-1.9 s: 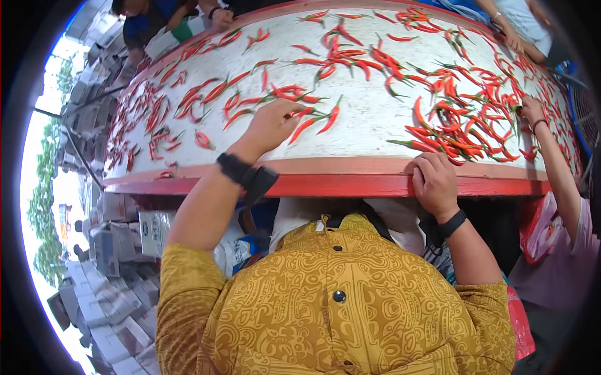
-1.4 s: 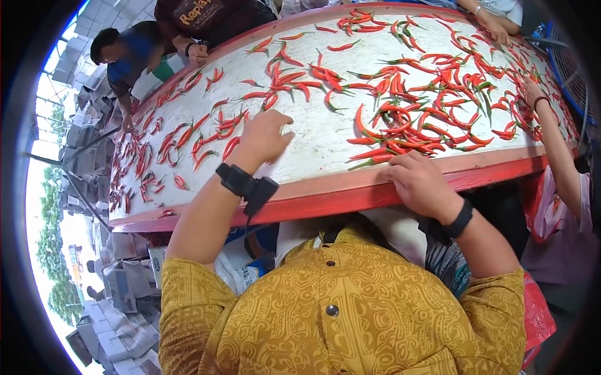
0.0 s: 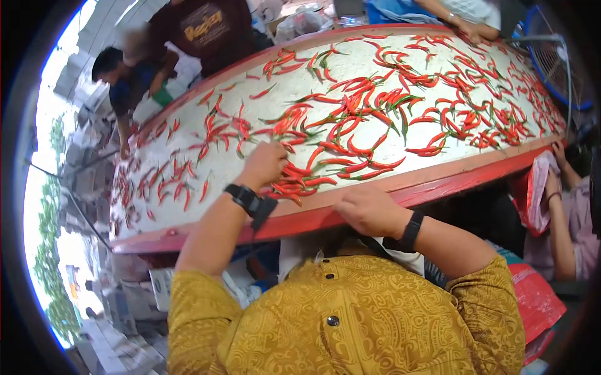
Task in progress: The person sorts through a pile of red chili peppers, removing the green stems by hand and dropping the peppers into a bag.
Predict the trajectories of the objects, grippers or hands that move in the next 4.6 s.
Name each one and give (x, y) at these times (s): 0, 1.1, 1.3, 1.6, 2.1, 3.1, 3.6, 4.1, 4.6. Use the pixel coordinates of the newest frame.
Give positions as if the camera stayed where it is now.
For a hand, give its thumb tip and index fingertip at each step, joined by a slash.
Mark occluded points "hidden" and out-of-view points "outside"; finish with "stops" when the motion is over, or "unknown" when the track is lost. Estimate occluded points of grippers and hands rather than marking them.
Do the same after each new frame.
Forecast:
red chili pepper: hidden (298, 121) (264, 144) (286, 193) (331, 172) (333, 313) hidden hidden hidden
left hand: (285, 161)/(286, 158) (306, 124)/(305, 130) (276, 143)/(278, 145) (294, 197)/(284, 185) (344, 175)/(333, 169) (333, 314)/(330, 311) (496, 149)/(491, 141) (519, 122)/(518, 112) (507, 87)/(504, 81)
right hand: (346, 213)/(345, 210) (446, 181)/(446, 176) (456, 179)/(455, 176) (470, 172)/(469, 167) (491, 165)/(489, 160) (523, 154)/(523, 151) (534, 151)/(534, 148) (541, 149)/(542, 146) (548, 146)/(548, 144)

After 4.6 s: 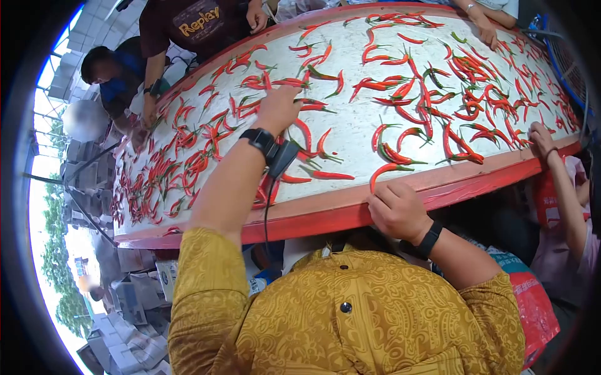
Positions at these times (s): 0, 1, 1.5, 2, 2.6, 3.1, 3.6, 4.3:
green chili pepper: (435, 77) (435, 77) (435, 77) (435, 77) (449, 74) (450, 80) (549, 124) (557, 153)
left hand: (300, 102)/(299, 91) (404, 105)/(407, 89) (405, 108)/(407, 102) (466, 112)/(464, 109) (449, 70)/(448, 69) (457, 85)/(452, 80) (553, 125)/(550, 122) (564, 160)/(561, 158)
right hand: (374, 207)/(376, 202) (457, 188)/(462, 185) (490, 176)/(494, 176) (512, 168)/(515, 168) (529, 162)/(532, 161) (542, 158)/(543, 155) (555, 132)/(548, 129) (563, 131)/(562, 125)

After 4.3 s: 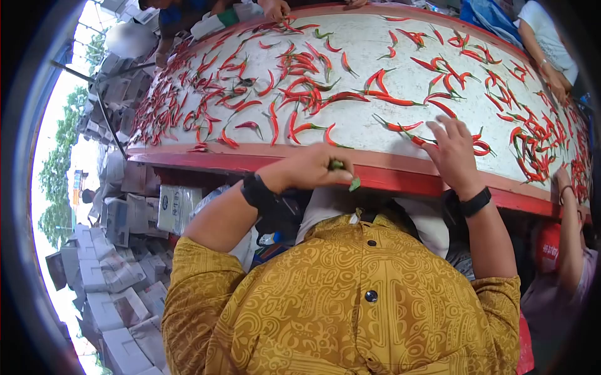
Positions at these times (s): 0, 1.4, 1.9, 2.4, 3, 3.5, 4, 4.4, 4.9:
left hand: (348, 181)/(348, 177) (450, 124)/(448, 102) (473, 110)/(476, 107) (522, 146)/(524, 144) (541, 191)/(545, 180) (540, 191)/(540, 181) (558, 206)/(563, 192) (564, 209)/(565, 195) (571, 211)/(572, 201)
right hand: (427, 146)/(429, 137) (514, 186)/(515, 179) (545, 189)/(547, 186) (555, 195)/(556, 193) (559, 192)/(559, 182) (553, 152)/(549, 139) (575, 169)/(577, 158) (578, 178)/(577, 166) (581, 177)/(579, 164)

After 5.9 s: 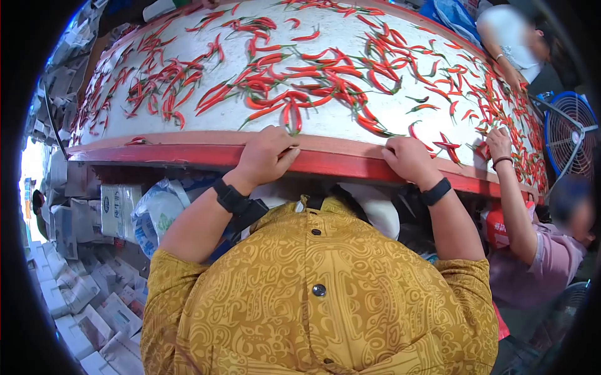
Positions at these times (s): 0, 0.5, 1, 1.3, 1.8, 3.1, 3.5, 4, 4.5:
small green chili piece: hidden hidden hidden hidden hidden (472, 84) (484, 90) (530, 133) (507, 187)
left hand: (297, 154)/(296, 146) (340, 144)/(338, 133) (396, 141)/(395, 128) (419, 154)/(422, 144) (446, 160)/(450, 153) (482, 171)/(485, 167) (491, 173)/(494, 170) (507, 174)/(512, 162) (514, 191)/(512, 185)
right hand: (386, 150)/(389, 151) (447, 160)/(448, 162) (469, 151)/(467, 150) (487, 161)/(486, 162) (496, 136)/(495, 128) (481, 85)/(477, 83) (488, 96)/(487, 92) (527, 136)/(527, 133) (526, 191)/(524, 186)

